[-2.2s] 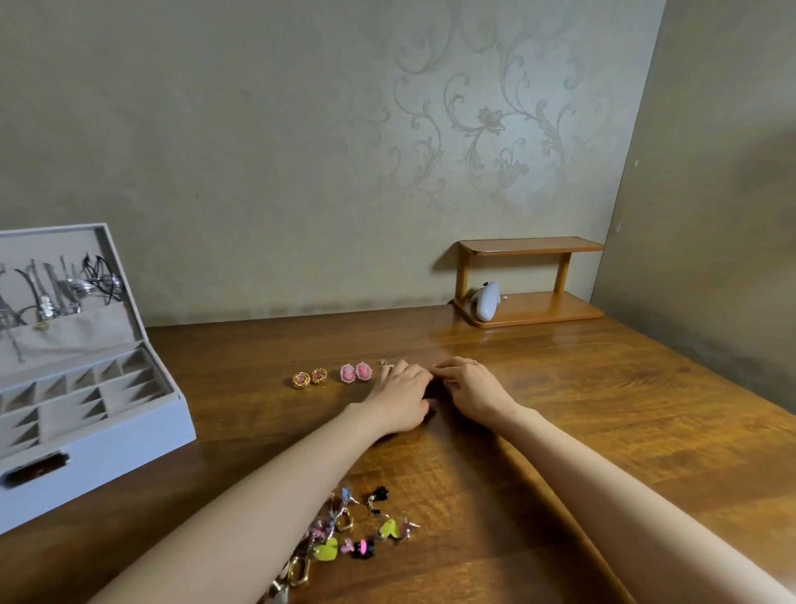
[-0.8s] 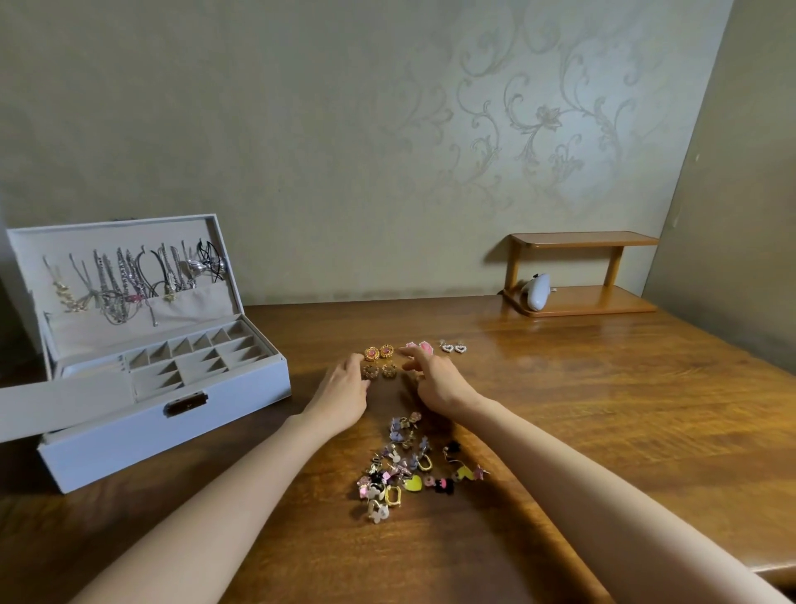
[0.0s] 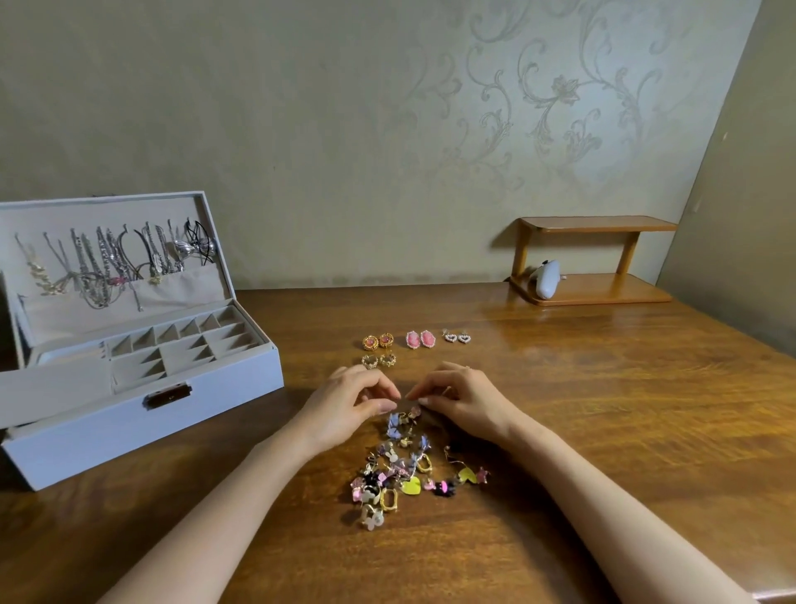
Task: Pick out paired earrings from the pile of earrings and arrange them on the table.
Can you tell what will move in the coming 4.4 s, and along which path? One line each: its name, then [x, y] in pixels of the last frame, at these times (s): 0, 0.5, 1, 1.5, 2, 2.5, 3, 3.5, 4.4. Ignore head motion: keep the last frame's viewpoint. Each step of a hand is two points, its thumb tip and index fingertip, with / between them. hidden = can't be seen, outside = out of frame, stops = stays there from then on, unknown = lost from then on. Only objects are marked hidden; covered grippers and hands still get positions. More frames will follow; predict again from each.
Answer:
pink and black bow earring: [442, 487] [442, 487] [442, 487] [442, 487] [442, 487] [442, 487] [439, 487] [436, 417] [450, 379]
pink and black bow earring: [379, 478] [379, 478] [379, 478] [382, 471] [402, 449] [397, 443] [409, 439] [403, 401] [421, 375]
left hand: [394, 400]/[400, 395] [391, 413]/[393, 410] [390, 427]/[387, 416] [376, 447]/[378, 444] [411, 461]/[387, 437] [400, 440]/[397, 428] [416, 439]/[412, 429] [406, 394]/[399, 394] [424, 371]/[420, 360]
right hand: [420, 397]/[408, 397] [418, 413]/[404, 415] [395, 439]/[383, 435] [377, 461]/[373, 453] [402, 440]/[403, 438] [418, 436]/[407, 434] [437, 501]/[423, 472] [435, 429]/[437, 415] [441, 371]/[437, 366]

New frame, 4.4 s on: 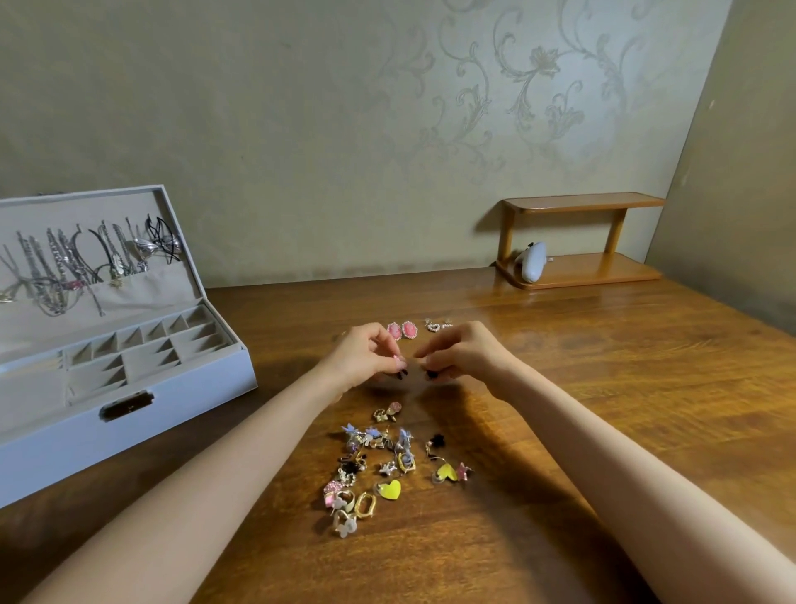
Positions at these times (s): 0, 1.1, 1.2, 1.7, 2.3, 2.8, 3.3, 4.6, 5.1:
pink and black bow earring: [430, 371] [430, 382] [430, 384] [424, 367] [420, 365] [411, 351] stops
pink and black bow earring: [400, 369] [407, 380] [407, 381] [404, 367] [409, 363] [405, 351] [401, 352] stops
left hand: [404, 364]/[399, 353] [408, 369]/[413, 366] [410, 369]/[413, 365] [411, 353]/[408, 352] [381, 374]/[416, 358] [387, 370]/[412, 350] [385, 368]/[403, 349] [343, 432]/[343, 435] [339, 508]/[347, 476]
right hand: [421, 364]/[417, 359] [431, 371]/[429, 369] [431, 372]/[428, 370] [418, 360]/[415, 353] [460, 371]/[418, 364] [447, 365]/[407, 348] [451, 360]/[412, 352] [395, 433]/[394, 428] [359, 488]/[340, 477]

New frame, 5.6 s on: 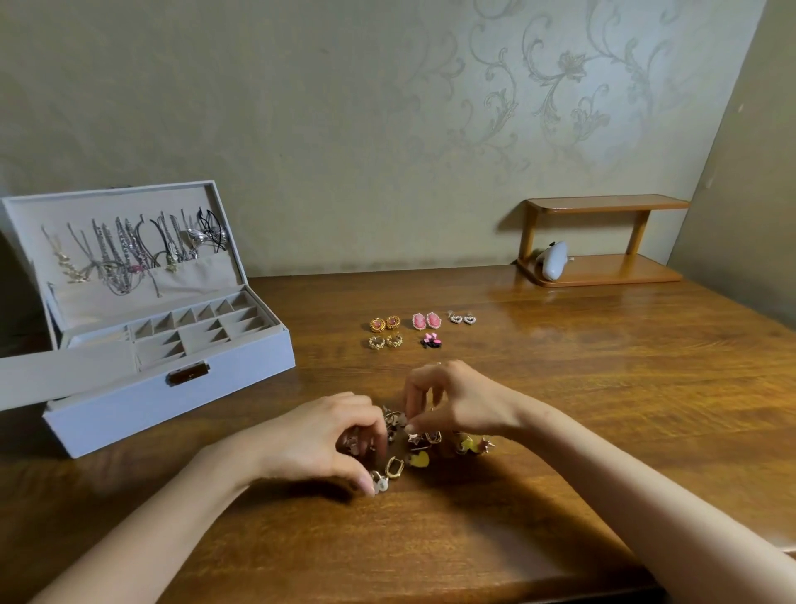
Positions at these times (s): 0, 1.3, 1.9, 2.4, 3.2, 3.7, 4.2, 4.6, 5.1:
white flower gold earring: [379, 482] [467, 360] [466, 340] stops
white flower gold earring: [409, 427] [495, 362] [475, 339] stops
left hand: [384, 488]/[388, 454] [474, 363]/[469, 343] [462, 325]/[464, 328] [468, 326]/[469, 324] [391, 376]/[386, 377] [410, 392]/[410, 387] [416, 393]/[413, 387] [410, 382]/[408, 380] [417, 399]/[410, 395]
right hand: [404, 429]/[411, 422] [494, 368]/[491, 349] [476, 340]/[479, 332] [475, 339]/[478, 326] [409, 389]/[396, 378] [423, 399]/[419, 388] [426, 396]/[422, 384] [422, 402]/[425, 396] [418, 385]/[429, 389]

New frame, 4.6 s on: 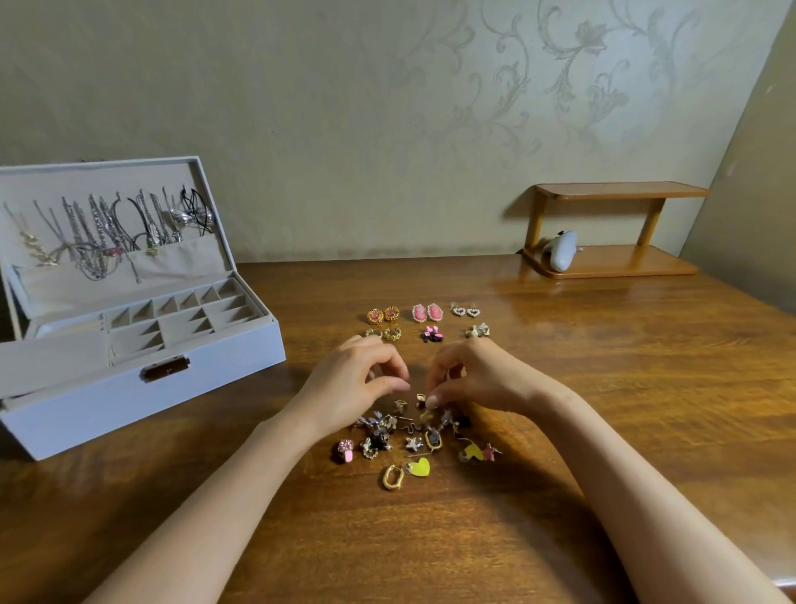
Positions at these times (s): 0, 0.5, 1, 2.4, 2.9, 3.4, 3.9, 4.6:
pink star earring: [490, 451] [490, 451] [490, 451] [488, 457] [482, 420] [471, 414] [457, 387] [399, 369]
pink star earring: hidden hidden hidden hidden hidden hidden [415, 440] [371, 358]
left hand: [409, 381]/[407, 378] [417, 400]/[410, 395] [413, 390]/[404, 391] [361, 456]/[351, 435] [371, 464]/[365, 452] [444, 426]/[437, 416] [433, 432]/[428, 424] [383, 354]/[373, 352]
right hand: [423, 402]/[425, 396] [419, 385]/[431, 390] [427, 378]/[438, 386] [487, 465]/[489, 453] [488, 429]/[493, 420] [481, 418]/[482, 409] [464, 387]/[465, 384] [413, 363]/[405, 363]

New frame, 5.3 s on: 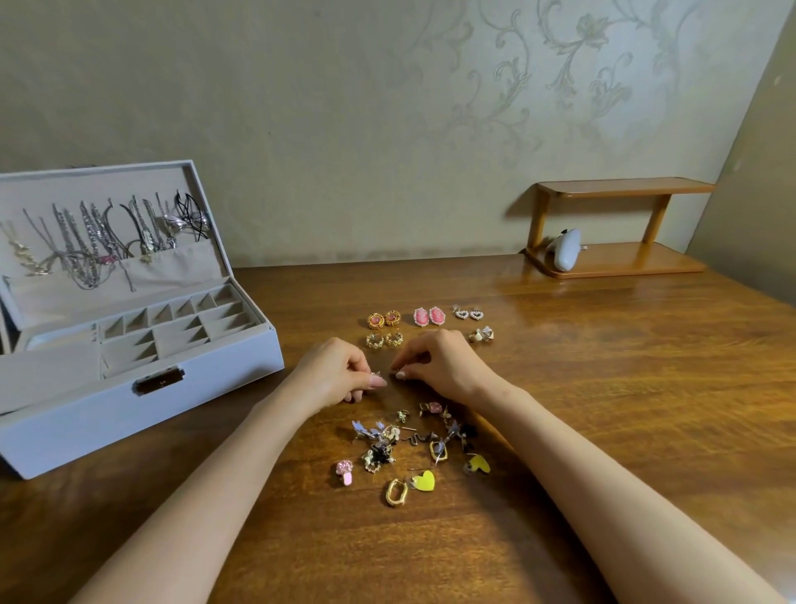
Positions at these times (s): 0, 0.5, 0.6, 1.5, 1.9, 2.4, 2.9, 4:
white star earring: [391, 433] [391, 433] [391, 433] [391, 433] [391, 433] [388, 443] [412, 422] [462, 384]
left hand: [387, 378]/[376, 385] [376, 379]/[369, 367] [378, 379]/[375, 369] [376, 356]/[377, 348] [376, 433]/[389, 406] [376, 433]/[379, 423] [380, 429]/[381, 420] [458, 408]/[452, 400]
right hand: [398, 369]/[390, 363] [400, 372]/[391, 355] [396, 375]/[391, 359] [404, 357]/[402, 352] [385, 413]/[369, 410] [399, 442]/[384, 425] [419, 421]/[421, 407] [458, 385]/[450, 376]

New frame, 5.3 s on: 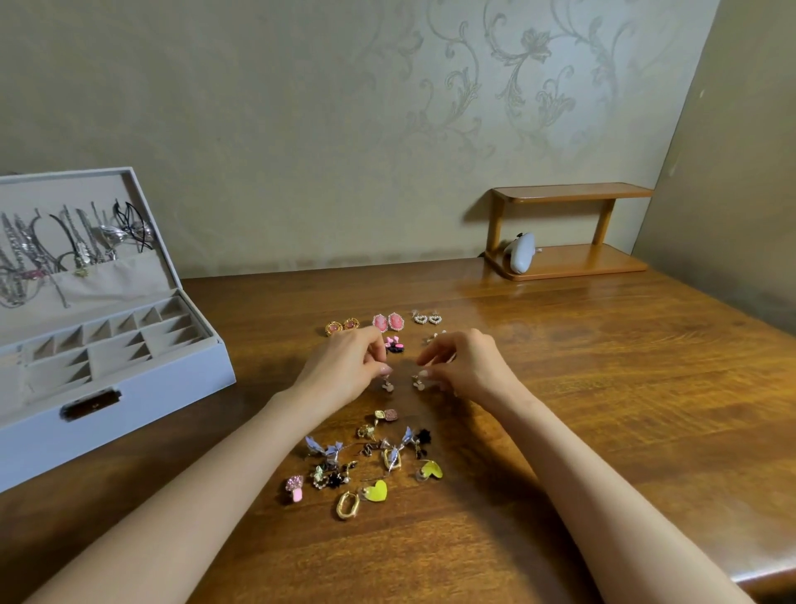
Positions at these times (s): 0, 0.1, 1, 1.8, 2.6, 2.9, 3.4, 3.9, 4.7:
white star earring: [419, 382] [420, 382] [400, 365] [397, 368] [397, 368] [397, 368] [397, 368] hidden hidden
white star earring: [387, 385] [388, 385] [393, 366] [389, 370] [389, 370] [389, 370] [389, 370] hidden hidden
pink mushroom earring: [387, 415] [387, 415] [387, 415] [377, 416] [400, 392] [402, 398] [406, 398] [450, 396] [463, 373]
pink mushroom earring: [295, 488] [295, 488] [295, 488] [295, 488] [295, 488] [295, 488] [297, 494] [411, 394] [447, 373]
left hand: [391, 365]/[387, 359] [388, 367]/[385, 361] [387, 356]/[389, 346] [372, 404]/[373, 397] [371, 409]/[368, 407] [350, 418]/[344, 414] [315, 501]/[308, 494] [419, 403]/[414, 387] [451, 372]/[442, 367]
right hand: [422, 372]/[421, 365] [423, 380]/[422, 371] [403, 360]/[408, 361] [380, 420]/[373, 412] [392, 388]/[405, 390] [396, 393]/[406, 396] [401, 391]/[411, 394] [446, 389]/[452, 398] [460, 358]/[469, 375]

